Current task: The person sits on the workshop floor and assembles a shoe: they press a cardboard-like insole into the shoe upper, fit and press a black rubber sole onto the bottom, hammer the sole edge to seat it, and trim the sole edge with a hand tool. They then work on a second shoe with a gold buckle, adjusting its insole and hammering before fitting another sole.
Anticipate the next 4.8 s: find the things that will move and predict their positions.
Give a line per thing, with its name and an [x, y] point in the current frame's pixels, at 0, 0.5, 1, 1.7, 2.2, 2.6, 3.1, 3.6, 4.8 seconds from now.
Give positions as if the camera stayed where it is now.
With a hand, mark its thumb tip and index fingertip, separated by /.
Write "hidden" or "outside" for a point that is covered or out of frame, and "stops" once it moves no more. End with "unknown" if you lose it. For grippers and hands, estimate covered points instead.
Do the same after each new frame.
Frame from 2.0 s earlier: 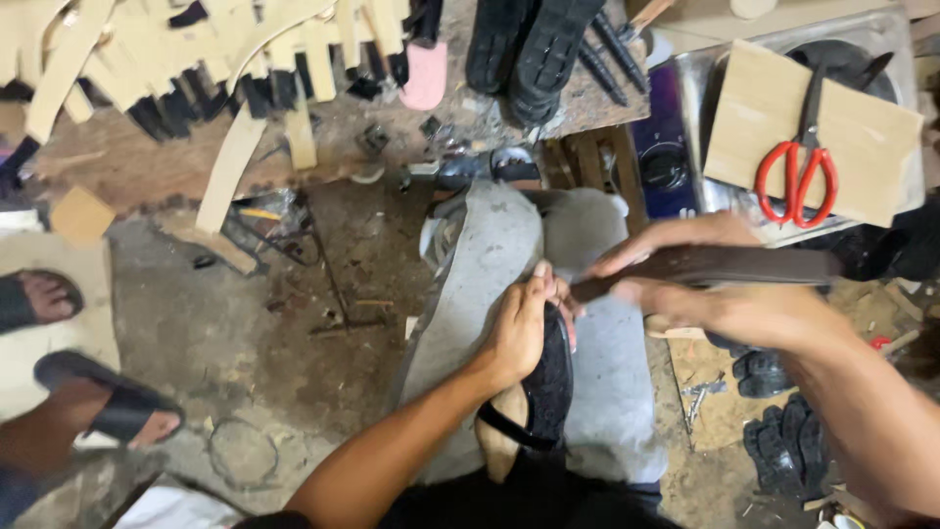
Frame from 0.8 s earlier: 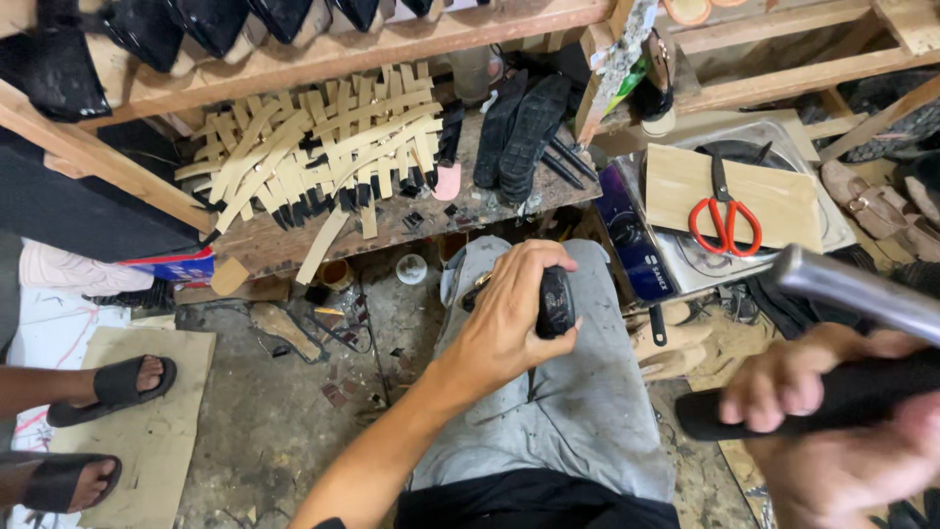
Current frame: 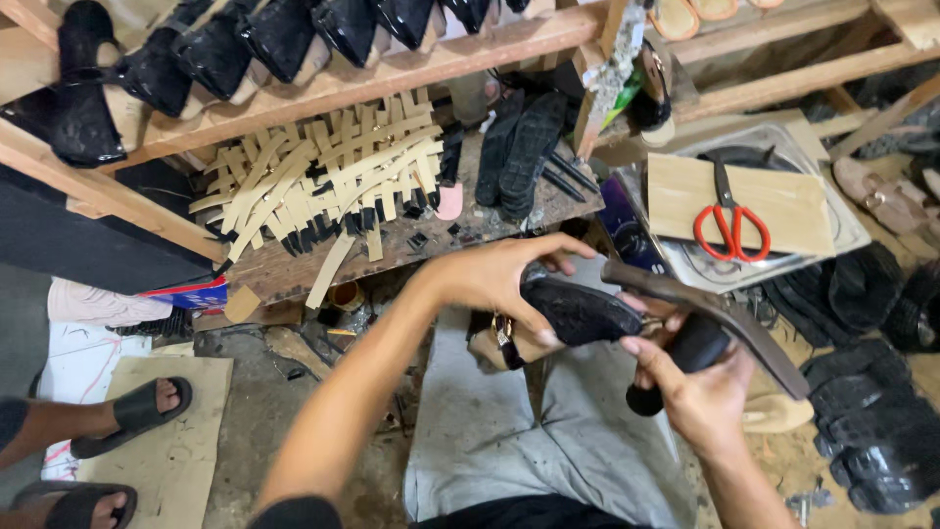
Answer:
black lace shoe with gold buckle: [558, 313] [524, 287] [514, 294] [520, 296] [524, 294] [539, 295] [532, 298] [542, 297] [528, 291]
curved metal hammering tool with black handle: [705, 323] [690, 337] [675, 339] [721, 398] [659, 346] [621, 358] [666, 339] [669, 320] [583, 300]
left hand: [556, 348]/[586, 268] [544, 312]/[564, 245] [529, 300]/[549, 254] [535, 298]/[555, 254] [541, 299]/[562, 252] [519, 314]/[487, 263] [462, 292]/[453, 269] [477, 295]/[463, 275] [482, 287]/[461, 271]
right hand: [627, 336]/[661, 317] [663, 350]/[668, 337] [652, 360]/[644, 355] [664, 376]/[668, 353] [628, 359]/[638, 322] [596, 367]/[614, 375] [617, 327]/[627, 297] [622, 322]/[607, 289] [538, 304]/[525, 276]

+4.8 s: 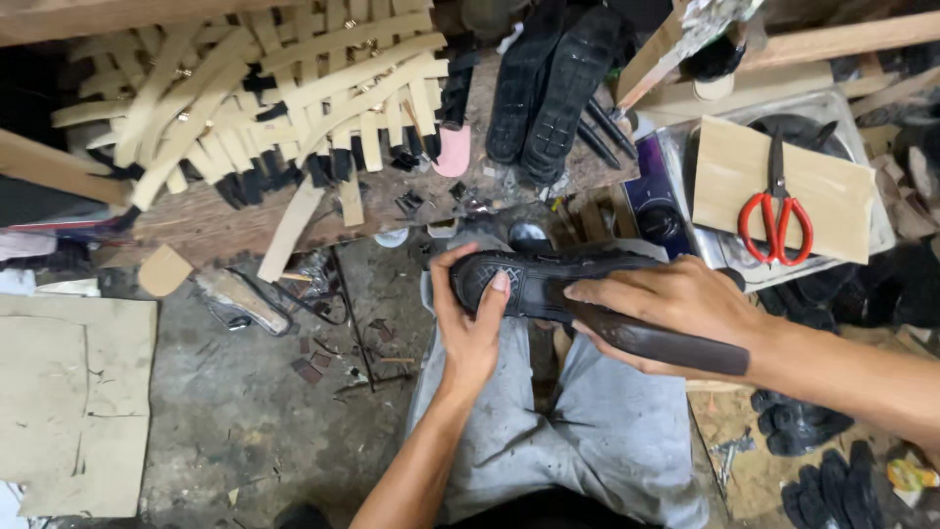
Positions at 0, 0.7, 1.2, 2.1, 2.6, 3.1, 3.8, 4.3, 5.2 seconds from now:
black lace shoe with gold buckle: [555, 284] [549, 272] [557, 283] [561, 284] [551, 294] [546, 298] [543, 297] [523, 290] [599, 344]
curved metal hammering tool with black handle: [656, 336] outside [814, 422] [583, 326] [708, 371] [644, 367] [829, 480] [685, 380] [660, 499]
left hand: [501, 277]/[473, 251] [472, 263]/[454, 239] [479, 271]/[463, 245] [441, 266]/[461, 250] [440, 270]/[457, 253] [437, 275]/[455, 259] [434, 278]/[452, 263] [422, 271]/[441, 255] [488, 304]/[531, 277]
right hand: [592, 328]/[578, 290] [861, 472]/[826, 399] [728, 472]/[696, 407] [573, 352]/[574, 322] [642, 395]/[646, 376] [627, 382]/[636, 358] [752, 458]/[750, 434] [668, 400]/[674, 391] [613, 396]/[663, 344]

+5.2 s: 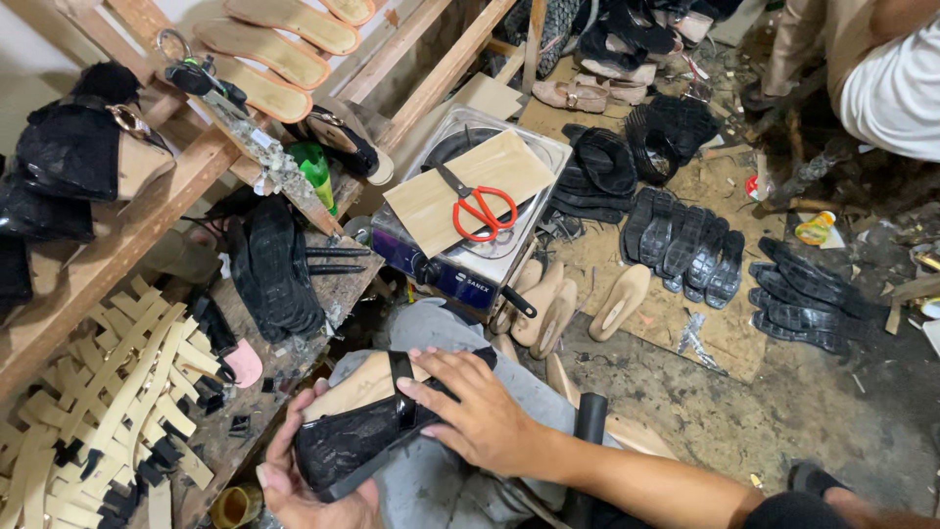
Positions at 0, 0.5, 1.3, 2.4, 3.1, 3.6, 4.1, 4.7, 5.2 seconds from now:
black lace shoe with gold buckle: [379, 416] [347, 473] [423, 467] [457, 399] [413, 409] [333, 418] [334, 465] [487, 517] [482, 527]
left hand: [268, 471]/[298, 418] [331, 512]/[301, 469] [470, 488]/[450, 450] [388, 398]/[348, 356] [329, 385]/[357, 350] [273, 417]/[287, 388] [256, 463]/[284, 417] [420, 494]/[449, 473] [406, 509]/[432, 483]
right hand: [426, 439]/[404, 380] outside/[339, 429] [477, 522]/[463, 434] [523, 428]/[487, 392] [505, 434]/[464, 382] [483, 454]/[451, 447] [466, 469]/[445, 465] [494, 422]/[477, 416] [523, 384]/[508, 377]

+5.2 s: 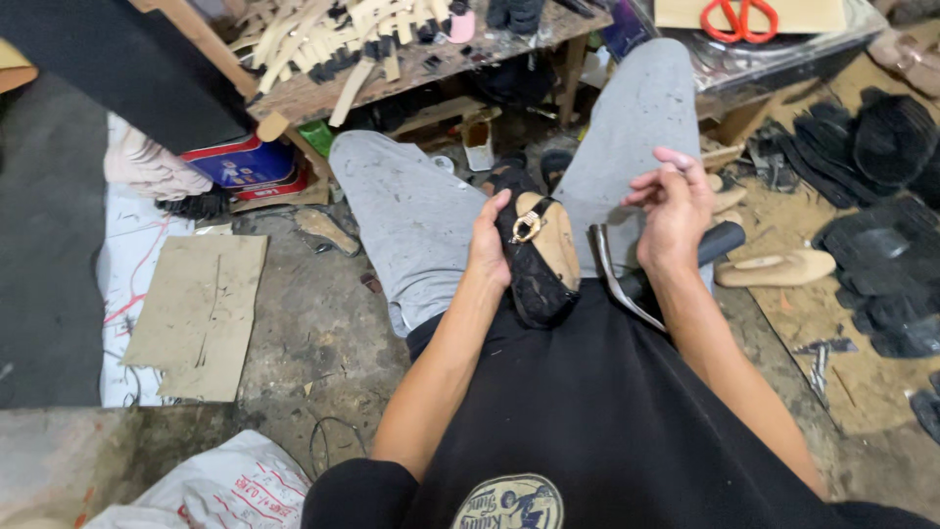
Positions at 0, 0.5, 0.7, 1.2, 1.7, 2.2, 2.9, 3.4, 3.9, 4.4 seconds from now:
black lace shoe with gold buckle: [539, 257] [557, 245] [565, 242] [599, 251] [632, 261] [605, 256] [537, 259] stops
left hand: [505, 190]/[533, 195] [516, 186]/[541, 191] [523, 185]/[548, 192] [568, 181]/[591, 194] [612, 183]/[627, 198] [587, 179]/[610, 199] [518, 191]/[539, 194] [523, 185]/[542, 191] stops
right hand: [667, 166]/[659, 153] [683, 166]/[686, 150] [699, 166]/[703, 150] [731, 172]/[735, 157] [734, 178]/[731, 170] [669, 173]/[664, 164] [573, 177]/[562, 170] [574, 180]/[562, 173] stops

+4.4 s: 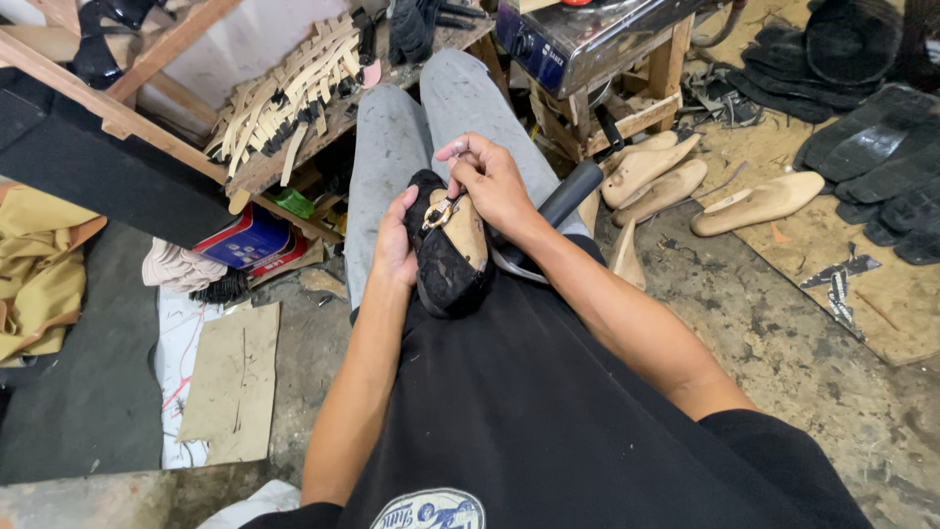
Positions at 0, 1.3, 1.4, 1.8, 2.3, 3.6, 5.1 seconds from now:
black lace shoe with gold buckle: [448, 244] [441, 252] [429, 245] [388, 159] [388, 65] outside outside
left hand: [413, 182]/[436, 182] [404, 202]/[425, 195] [391, 205]/[418, 193] [354, 165]/[381, 143] [361, 62]/[372, 55] [419, 143]/[420, 125] [463, 229]/[466, 218]
right hand: [454, 163]/[441, 160] [461, 180]/[453, 165] [457, 181]/[450, 168] [418, 202]/[423, 140] [434, 158]/[422, 84] outside outside

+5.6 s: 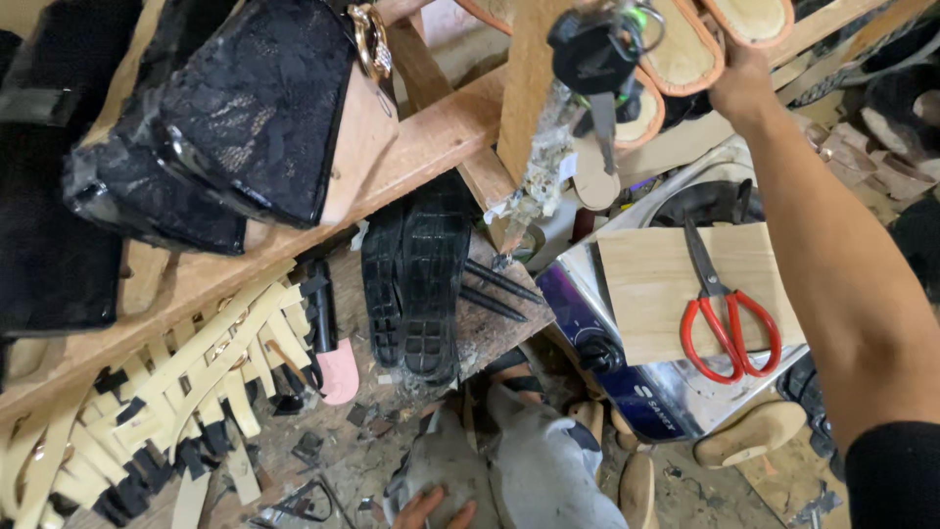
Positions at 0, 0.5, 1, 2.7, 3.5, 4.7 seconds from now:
black lace shoe with gold buckle: [684, 106] [734, 75] [734, 75] [734, 75] hidden hidden
left hand: [457, 506]/[463, 491] [445, 510]/[434, 478] [400, 498]/[398, 470] unknown
right hand: [681, 31]/[694, 1] [638, 451]/[619, 429] [599, 521]/[572, 490] [526, 499]/[512, 484] outside [479, 284]/[478, 243]

